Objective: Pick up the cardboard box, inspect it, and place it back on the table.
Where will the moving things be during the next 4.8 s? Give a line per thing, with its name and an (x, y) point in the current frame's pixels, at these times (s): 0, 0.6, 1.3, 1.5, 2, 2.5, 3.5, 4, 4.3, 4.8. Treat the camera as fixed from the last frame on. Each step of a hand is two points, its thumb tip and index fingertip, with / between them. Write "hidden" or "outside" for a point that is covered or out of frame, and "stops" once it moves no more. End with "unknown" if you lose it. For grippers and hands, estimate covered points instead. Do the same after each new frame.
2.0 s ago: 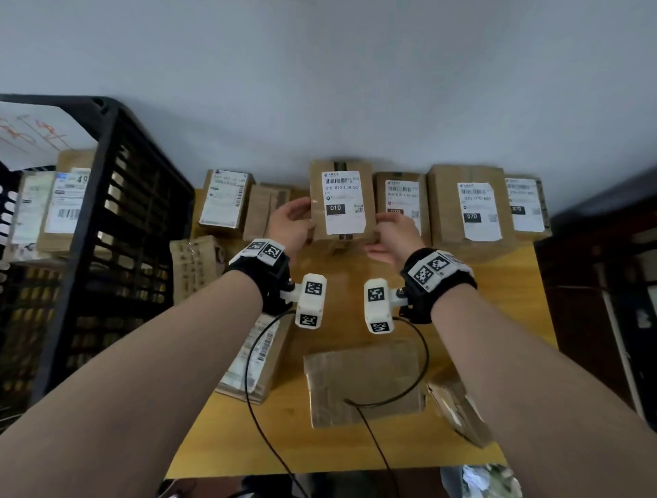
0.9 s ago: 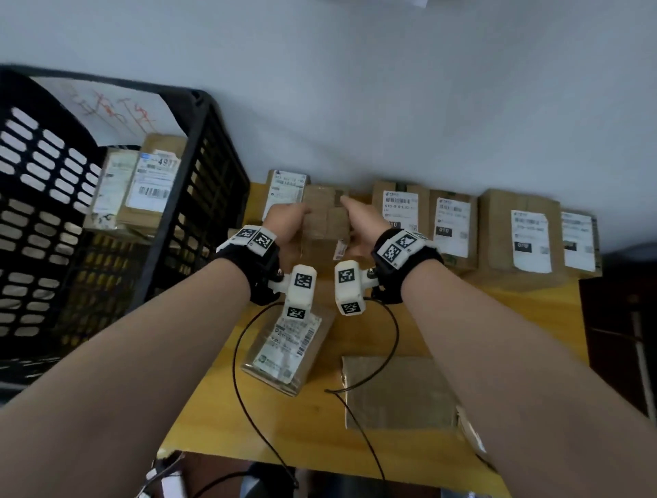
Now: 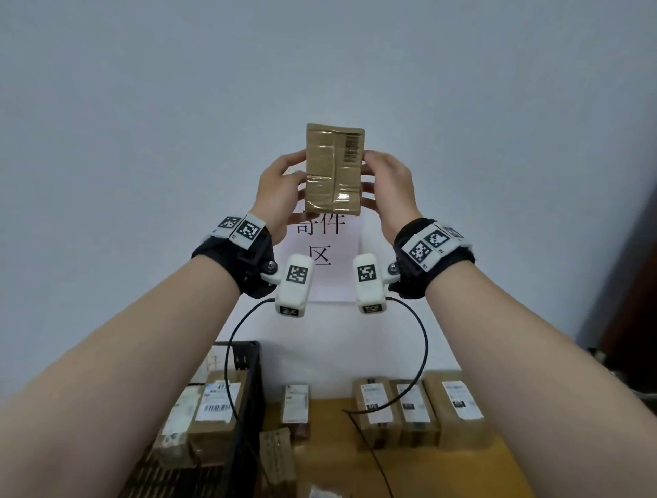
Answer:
small taped cardboard box with 1010 sticker: (335, 169) (368, 128) (368, 136) (376, 135) (395, 134) (387, 130) (393, 137) (394, 142) (389, 148) (384, 119)
left hand: (303, 177)/(313, 158) (346, 125)/(331, 129) (357, 135)/(335, 137) (354, 122)/(344, 133) (364, 127)/(340, 115) (357, 114)/(347, 113) (355, 126)/(346, 130) (334, 119)/(354, 129) (334, 113)/(346, 124) (342, 125)/(346, 109)
right hand: (368, 161)/(357, 161) (395, 129)/(400, 115) (403, 130)/(393, 135) (396, 138)/(397, 132) (422, 138)/(433, 118) (416, 128)/(395, 127) (424, 139)/(417, 125) (424, 150)/(397, 133) (431, 130)/(398, 141) (401, 145)/(406, 125)

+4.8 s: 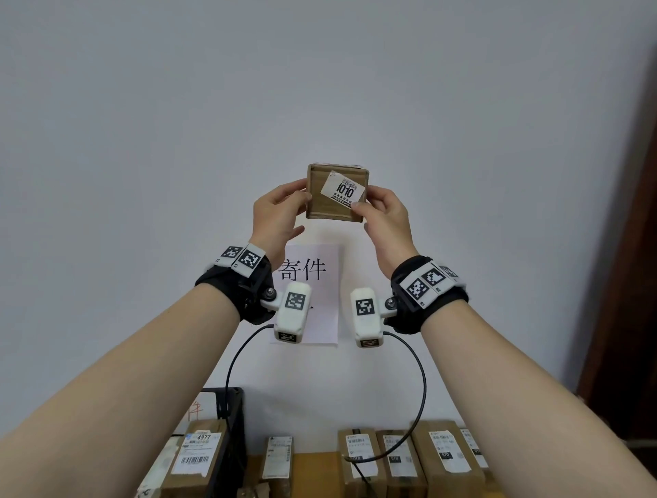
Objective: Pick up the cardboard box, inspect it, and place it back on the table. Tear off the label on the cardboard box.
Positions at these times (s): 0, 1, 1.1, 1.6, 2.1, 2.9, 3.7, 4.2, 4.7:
small taped cardboard box with 1010 sticker: (337, 192) (341, 196) (336, 193) (331, 196) (329, 199) (322, 381) (316, 493) (314, 494) outside
left hand: (308, 195)/(312, 183) (307, 208)/(309, 185) (303, 213)/(314, 188) (301, 190)/(314, 190) (301, 208)/(308, 199) (313, 384)/(307, 390) outside outside (305, 497)/(290, 494)
right hand: (358, 209)/(362, 194) (362, 214)/(376, 175) (362, 213)/(367, 172) (365, 220)/(359, 188) (367, 222)/(353, 199) (342, 383)/(340, 382) outside (315, 490)/(308, 494) (319, 490)/(317, 496)

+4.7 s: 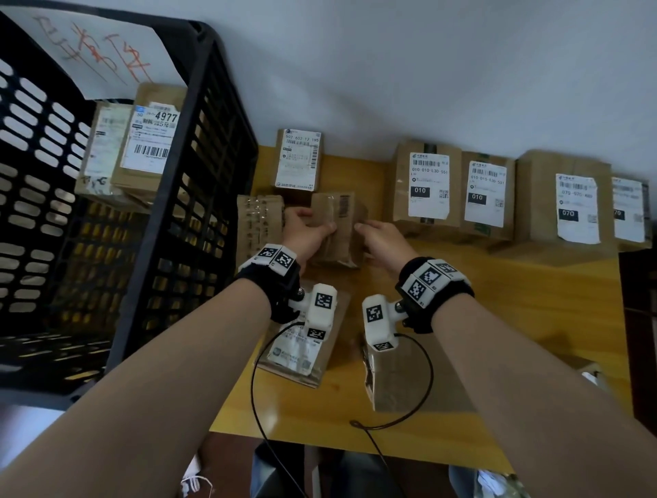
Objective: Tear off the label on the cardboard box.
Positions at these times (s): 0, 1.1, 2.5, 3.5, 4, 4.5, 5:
small taped cardboard box with 1010 sticker: (336, 227) (339, 235) (339, 244) (346, 237) (344, 236) (343, 238) (343, 230)
left hand: (333, 223)/(312, 213) (331, 239)/(325, 225) (320, 247)/(322, 233) (328, 233)/(323, 221) (331, 237)/(325, 225) (329, 236)/(324, 226) (318, 224)/(323, 210)
right hand: (354, 224)/(350, 224) (337, 239)/(337, 251) (337, 247)/(341, 243) (358, 214)/(350, 227) (340, 234)/(341, 247) (342, 231)/(341, 253) (373, 197)/(369, 198)

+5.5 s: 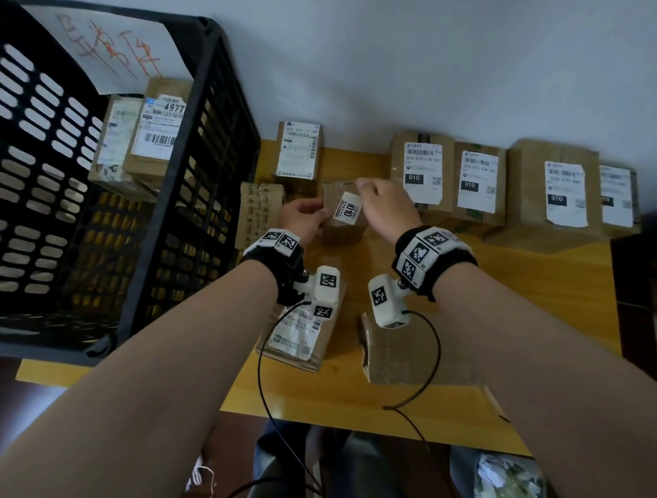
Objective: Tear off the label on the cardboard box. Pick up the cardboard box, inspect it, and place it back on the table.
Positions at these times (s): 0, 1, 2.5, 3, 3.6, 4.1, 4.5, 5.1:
small taped cardboard box with 1010 sticker: (342, 209) (344, 212) (343, 213) (342, 213) (351, 184) (342, 166) (363, 162) (364, 165)
left hand: (328, 211)/(322, 202) (324, 211)/(323, 203) (330, 231)/(327, 222) (326, 227)/(324, 207) (345, 196)/(330, 183) (341, 180)/(312, 171) (347, 171)/(344, 164) (329, 157)/(323, 141)
right hand: (362, 179)/(357, 209) (357, 188)/(357, 205) (359, 216)/(350, 201) (364, 197)/(357, 188) (371, 199)/(385, 187) (388, 186)/(380, 169) (380, 177)/(381, 166) (399, 168)/(384, 161)

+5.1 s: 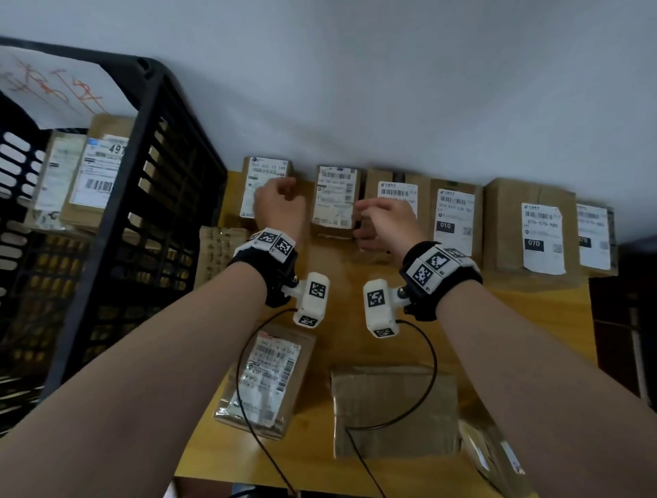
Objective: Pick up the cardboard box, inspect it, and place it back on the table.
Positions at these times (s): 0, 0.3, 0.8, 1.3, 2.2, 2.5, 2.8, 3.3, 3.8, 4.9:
small cardboard box with white shipping label: (263, 184) (268, 184) (271, 162) outside hidden hidden hidden hidden hidden hidden
left hand: (296, 198)/(289, 180) (294, 213)/(256, 180) (278, 178)/(230, 163) unknown
right hand: (368, 214)/(352, 207) (365, 226)/(353, 221) (345, 200)/(342, 194) unknown

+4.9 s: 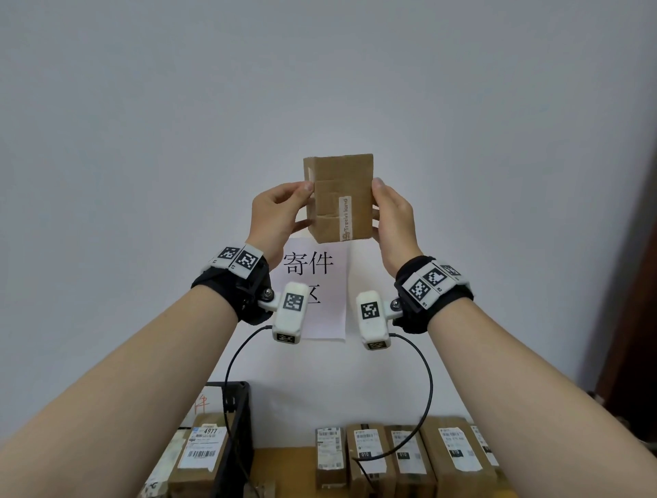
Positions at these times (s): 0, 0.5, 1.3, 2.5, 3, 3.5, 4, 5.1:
small cardboard box with white shipping label: (339, 197) (334, 200) (341, 207) (335, 210) (338, 207) (338, 198) (341, 178) (343, 194)
left hand: (307, 183)/(311, 186) (306, 193)/(307, 186) (288, 188)/(297, 185) (308, 197)/(311, 196) (309, 196)/(310, 196) (310, 209)/(310, 183) (296, 183)/(317, 196) (307, 189)/(316, 194)
right hand: (372, 185)/(357, 189) (367, 197)/(363, 194) (376, 200)/(356, 205) (365, 201)/(362, 194) (365, 194)/(362, 189) (360, 210)/(370, 185) (378, 222)/(368, 188) (385, 211)/(372, 204)

